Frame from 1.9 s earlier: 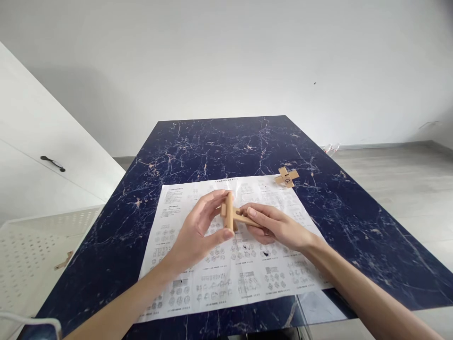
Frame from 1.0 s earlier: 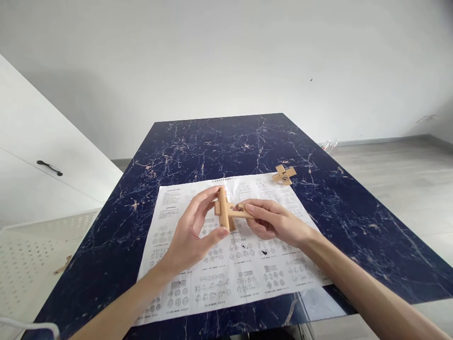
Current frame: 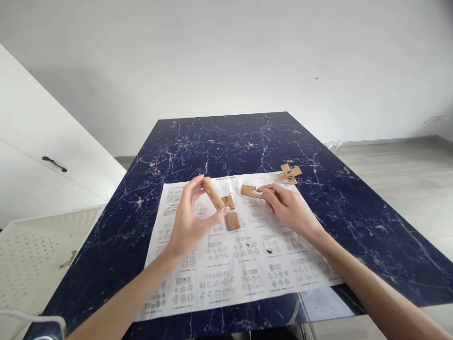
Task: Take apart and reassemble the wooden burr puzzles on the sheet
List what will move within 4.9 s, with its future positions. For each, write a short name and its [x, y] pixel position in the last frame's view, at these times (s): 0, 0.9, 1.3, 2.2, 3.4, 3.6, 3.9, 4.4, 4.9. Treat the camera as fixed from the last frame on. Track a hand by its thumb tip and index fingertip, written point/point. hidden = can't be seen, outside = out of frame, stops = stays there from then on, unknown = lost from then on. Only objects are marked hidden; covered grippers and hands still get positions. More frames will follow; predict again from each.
wooden cross puzzle (slotted slat assembly): [214, 195] [209, 195] [216, 199] [233, 215] [237, 222] [237, 222] [240, 213] [234, 210] [227, 214]
notched flat wooden slat: [255, 192] [245, 198] [245, 198] [245, 198] [245, 198] [245, 198] hidden hidden hidden
flat wooden slat marked 3: [231, 213] [230, 219] [230, 198] [226, 215] [223, 222] [224, 222] [226, 214] [227, 218] hidden
left hand: [228, 209]/[207, 176] [224, 209]/[203, 178] [230, 218]/[210, 180] [243, 247]/[230, 189] [248, 252]/[237, 195] [249, 251]/[238, 195] [226, 218]/[230, 209] [221, 202]/[248, 230] [218, 202]/[229, 209]
right hand: [262, 188]/[260, 197] [228, 216]/[235, 220] [239, 193]/[242, 205] [238, 204]/[246, 217] [233, 206]/[237, 220] [232, 208]/[238, 220] [239, 202]/[246, 215] [240, 199]/[235, 213] [235, 200]/[225, 192]

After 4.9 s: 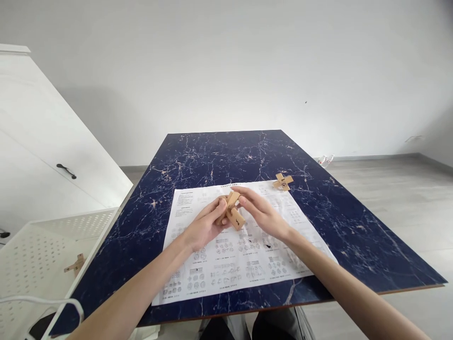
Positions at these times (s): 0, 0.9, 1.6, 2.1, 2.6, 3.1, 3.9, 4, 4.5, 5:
wooden cross puzzle (slotted slat assembly): [234, 209] [230, 203] [235, 202] [236, 200] [237, 201] [237, 204] [235, 201] [236, 201] [239, 198] [243, 199]
notched flat wooden slat: hidden [250, 201] [247, 188] [240, 190] [240, 191] hidden hidden hidden hidden hidden
left hand: [226, 198]/[235, 205] [229, 199]/[227, 201] [233, 204]/[232, 202] [235, 206]/[234, 203] [236, 207]/[233, 208] [235, 208]/[233, 210] [227, 206]/[228, 210] [228, 207]/[230, 210] [228, 205]/[234, 204] [231, 208]/[232, 207]
right hand: [240, 197]/[231, 192] [256, 202]/[258, 208] [256, 195]/[249, 198] [247, 204]/[240, 188] [247, 209]/[240, 190] [237, 219]/[241, 211] [239, 205]/[243, 214] [239, 205]/[238, 221] [243, 201]/[242, 219] [250, 200]/[250, 218]

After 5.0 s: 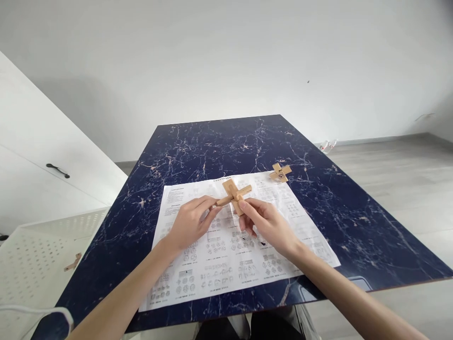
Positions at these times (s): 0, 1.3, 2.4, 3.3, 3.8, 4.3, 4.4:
wooden cross puzzle (slotted slat assembly): [235, 196] [302, 192] stops
left hand: [221, 208]/[223, 205] [159, 264]/[148, 233] [161, 267]/[159, 236] [162, 266]/[162, 238] stops
right hand: [239, 200]/[241, 219] [283, 234]/[281, 243] [290, 242]/[284, 246] [274, 236]/[273, 238] [257, 187]/[261, 175] [260, 177]/[261, 173] [260, 178]/[260, 174]

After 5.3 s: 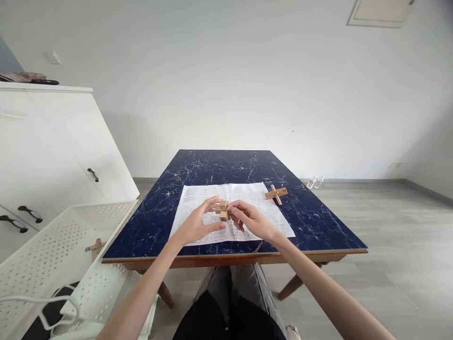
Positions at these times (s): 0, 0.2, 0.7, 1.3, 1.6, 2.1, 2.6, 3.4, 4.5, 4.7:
pale wooden block burr puzzle: [223, 210] [223, 211] [222, 209] [227, 187] [225, 189] [228, 192] [228, 195] [230, 196] [228, 194] [227, 190]
left hand: [226, 225]/[223, 197] [232, 225]/[228, 203] [230, 220]/[226, 201] [233, 193]/[228, 182] [232, 195]/[228, 183] [233, 200]/[231, 184] [234, 203]/[232, 186] [236, 203]/[232, 183] [234, 197]/[233, 190] [232, 189]/[232, 194]
right hand: [231, 207]/[229, 213] [232, 211]/[228, 210] [228, 210]/[229, 213] [232, 194]/[234, 194] [229, 194]/[232, 199] [230, 196]/[228, 198] [231, 198]/[231, 197] [235, 200]/[226, 197] [231, 199]/[237, 205] [229, 195]/[236, 201]

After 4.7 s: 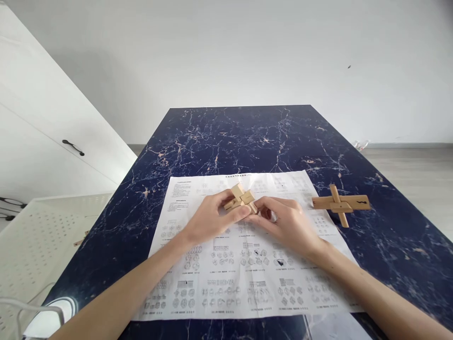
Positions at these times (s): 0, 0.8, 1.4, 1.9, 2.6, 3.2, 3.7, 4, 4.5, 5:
pale wooden block burr puzzle: [241, 199] [268, 184] [260, 191] [252, 205] [271, 180] [250, 199] [239, 196] [222, 191] [216, 193] [180, 199]
pale notched wooden block: hidden [239, 202] [219, 183] [217, 188] [217, 188] [217, 188] [217, 188] [213, 189] [212, 194] [176, 200]
pale notched wooden block: hidden hidden [246, 191] [239, 203] [234, 192] [200, 199] [203, 196] [201, 192] hidden hidden
left hand: [254, 209]/[251, 209] [253, 207]/[245, 188] [228, 185]/[228, 184] [245, 199]/[239, 215] [224, 183]/[218, 202] [198, 185]/[188, 195] [208, 183]/[204, 182] [217, 189]/[213, 174] [228, 199]/[225, 182] [193, 202]/[178, 180]
right hand: [246, 214]/[258, 220] [270, 190]/[262, 171] [254, 210]/[255, 174] [249, 216]/[243, 190] [260, 195]/[271, 164] [245, 212]/[245, 186] [236, 210]/[232, 186] [226, 201]/[215, 173] [285, 271]/[274, 242] [288, 281]/[273, 254]

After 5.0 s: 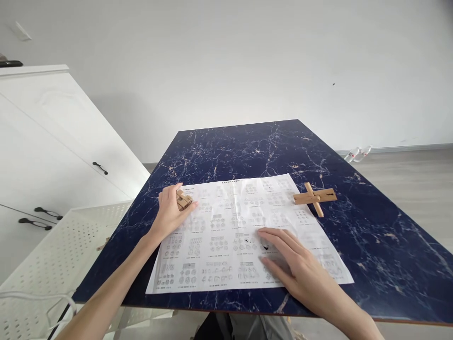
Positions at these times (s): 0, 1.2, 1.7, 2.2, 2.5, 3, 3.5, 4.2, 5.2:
wooden cross puzzle (slotted slat assembly): [314, 197] [314, 197] [313, 197] [263, 190] [234, 203] [231, 211] [231, 212] [229, 208] [233, 209]
pale wooden block burr puzzle: [185, 200] [175, 195] stops
pale notched wooden block: [183, 201] [173, 196] stops
left hand: [196, 203]/[184, 186] [208, 226]/[206, 202] [211, 226]/[211, 203] [230, 201]/[228, 185] [238, 230]/[232, 182] [235, 236]/[238, 201] [233, 237]/[237, 200] [231, 223]/[236, 197] [234, 219]/[239, 198]
right hand: [266, 257]/[254, 236] [265, 257]/[255, 238] [307, 210]/[306, 199] [271, 189]/[268, 190] [243, 200]/[240, 205] [240, 206]/[240, 206] [240, 207]/[241, 208] [234, 220]/[238, 228] [235, 219]/[244, 232]

